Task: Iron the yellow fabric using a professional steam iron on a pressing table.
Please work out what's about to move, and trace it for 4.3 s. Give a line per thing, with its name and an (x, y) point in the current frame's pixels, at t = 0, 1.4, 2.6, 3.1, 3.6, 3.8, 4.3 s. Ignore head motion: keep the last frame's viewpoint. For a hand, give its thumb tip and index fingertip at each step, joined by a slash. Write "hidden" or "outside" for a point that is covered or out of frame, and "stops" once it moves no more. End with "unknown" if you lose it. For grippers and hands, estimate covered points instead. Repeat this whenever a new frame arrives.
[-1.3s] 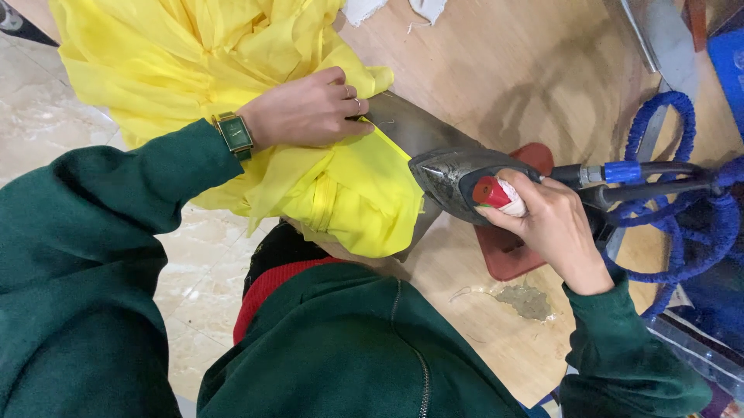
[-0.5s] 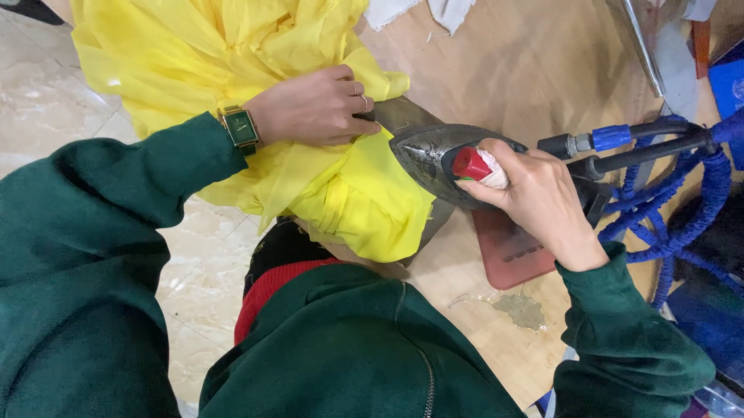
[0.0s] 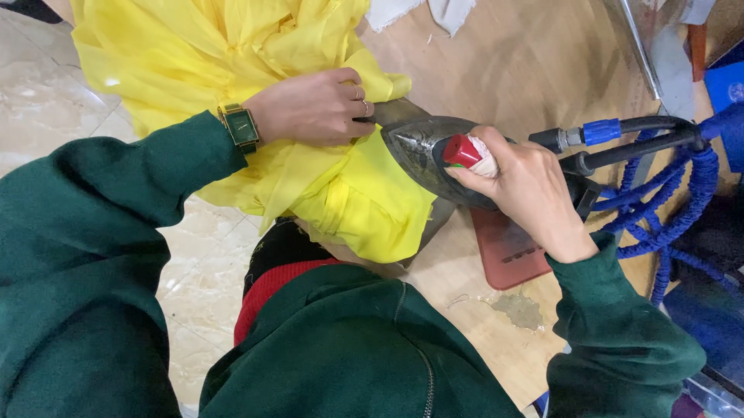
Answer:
steam iron with red handle: (471, 160) (453, 147) (466, 161) (489, 180) (518, 225) (529, 239) (530, 239)
yellow chiffon garment: (246, 88) (248, 99) (247, 96) (251, 97) (249, 91) (247, 89) (242, 72)
left hand: (363, 127)/(357, 125) (348, 132)/(346, 118) (348, 132)/(360, 127) (360, 138)/(372, 128) (373, 118)/(384, 116) (378, 123)/(381, 109) (385, 139)/(384, 131)
right hand: (457, 175)/(474, 137) (431, 155)/(454, 124) (449, 173)/(469, 143) (478, 198)/(492, 168) (515, 238)/(534, 214) (528, 243)/(547, 224) (520, 221)/(554, 212)

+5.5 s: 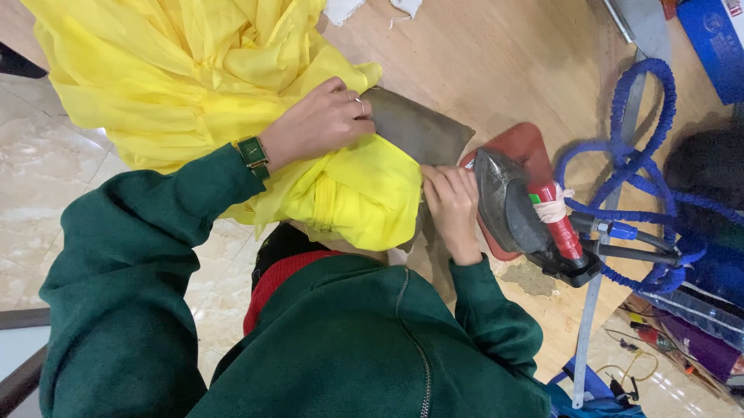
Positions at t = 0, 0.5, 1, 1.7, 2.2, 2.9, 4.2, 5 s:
yellow chiffon garment: (216, 93) (213, 94) (215, 96) (222, 89) (220, 91) (221, 79) outside (278, 37)
left hand: (368, 126)/(357, 129) (377, 131)/(363, 130) (376, 130)/(363, 137) (366, 137)/(358, 139) (365, 138)/(357, 138) (333, 166)/(347, 134) outside (328, 94)/(293, 59)
right hand: (428, 176)/(424, 170) (401, 161)/(403, 158) (403, 161)/(401, 161) (422, 181)/(427, 173) (422, 180)/(420, 176) (423, 213)/(428, 177) outside (361, 150)/(369, 145)

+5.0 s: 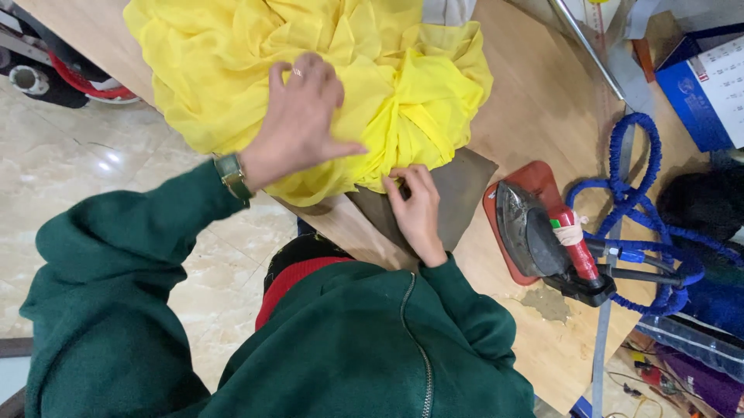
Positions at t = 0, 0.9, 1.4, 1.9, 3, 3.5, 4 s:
yellow chiffon garment: (325, 84) (331, 92) (338, 101) (340, 97) (345, 95) (386, 68) (371, 88)
left hand: (364, 129)/(337, 101) (345, 72)/(336, 75) (347, 129)/(367, 108) (387, 142)/(392, 110) (269, 72)/(276, 60) outside outside
right hand: (385, 178)/(392, 174) (451, 191)/(445, 177) (476, 199)/(467, 191) (479, 221)/(471, 203) (495, 160)/(471, 168) (455, 186)/(472, 153) (448, 173)/(445, 163)

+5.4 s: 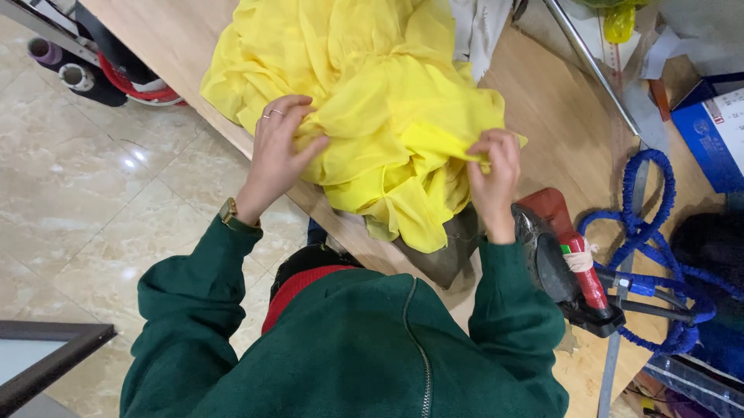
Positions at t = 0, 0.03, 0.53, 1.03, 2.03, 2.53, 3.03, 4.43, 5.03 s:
yellow chiffon garment: (358, 110) (359, 111) (364, 107) (368, 112) (371, 128) (375, 128) (375, 126) (374, 110) (370, 106)
left hand: (331, 143)/(318, 110) (325, 137)/(315, 114) (307, 118)/(303, 111) (302, 114)/(300, 108) (357, 108)/(318, 38) unknown
right hand: (472, 150)/(470, 153) (470, 155)/(469, 161) (455, 176)/(462, 173) (450, 170)/(463, 150) (442, 199)/(452, 147) (525, 167)/(521, 166) (480, 251)/(461, 223) (475, 226)/(486, 215) (516, 169)/(532, 153)

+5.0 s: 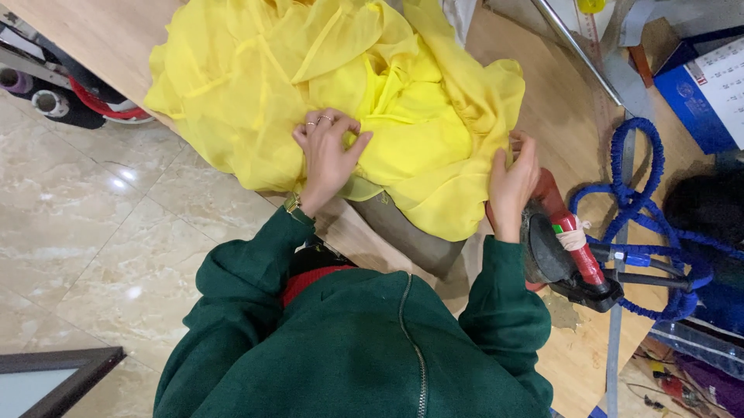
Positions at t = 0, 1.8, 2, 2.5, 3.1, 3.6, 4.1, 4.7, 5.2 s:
yellow chiffon garment: (343, 102) (370, 87) (363, 89) (355, 110) (350, 111) (350, 111) (350, 108) stops
left hand: (370, 137)/(358, 135) (414, 95)/(428, 86) (421, 153)/(438, 155) (399, 211)/(400, 202) (404, 205)/(401, 204) (405, 205)/(400, 206) (403, 204)/(398, 203) (402, 206)/(403, 205) (402, 196)/(399, 197)

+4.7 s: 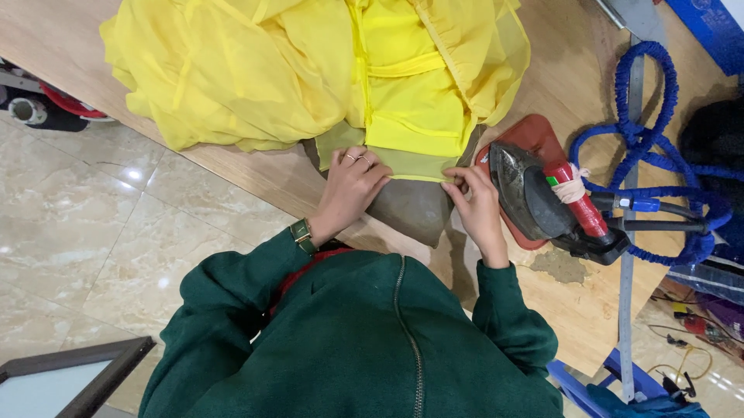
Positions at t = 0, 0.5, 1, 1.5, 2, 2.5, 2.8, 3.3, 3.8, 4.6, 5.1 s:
yellow chiffon garment: (316, 74) (315, 73) (313, 48) (311, 40) (313, 39) (311, 42) (310, 42) (310, 43) (310, 43) (311, 38) (316, 39)
left hand: (388, 178)/(389, 176) (386, 167)/(382, 168) (398, 75)/(404, 68) (395, 51)/(395, 58) (393, 54)/(394, 58) (391, 64)/(390, 64) (388, 65)/(388, 65) (382, 66)/(392, 63) (380, 65)/(391, 71) (395, 88)/(400, 77) (393, 100)/(393, 98)
right hand: (442, 184)/(445, 174) (456, 181)/(459, 180) (482, 86)/(483, 74) (484, 65)/(487, 52) (485, 65)/(490, 57) (478, 75)/(478, 62) (480, 74)/(483, 65) (479, 79)/(479, 69) (476, 86)/(472, 74) (474, 99)/(476, 80) (486, 104)/(490, 102)

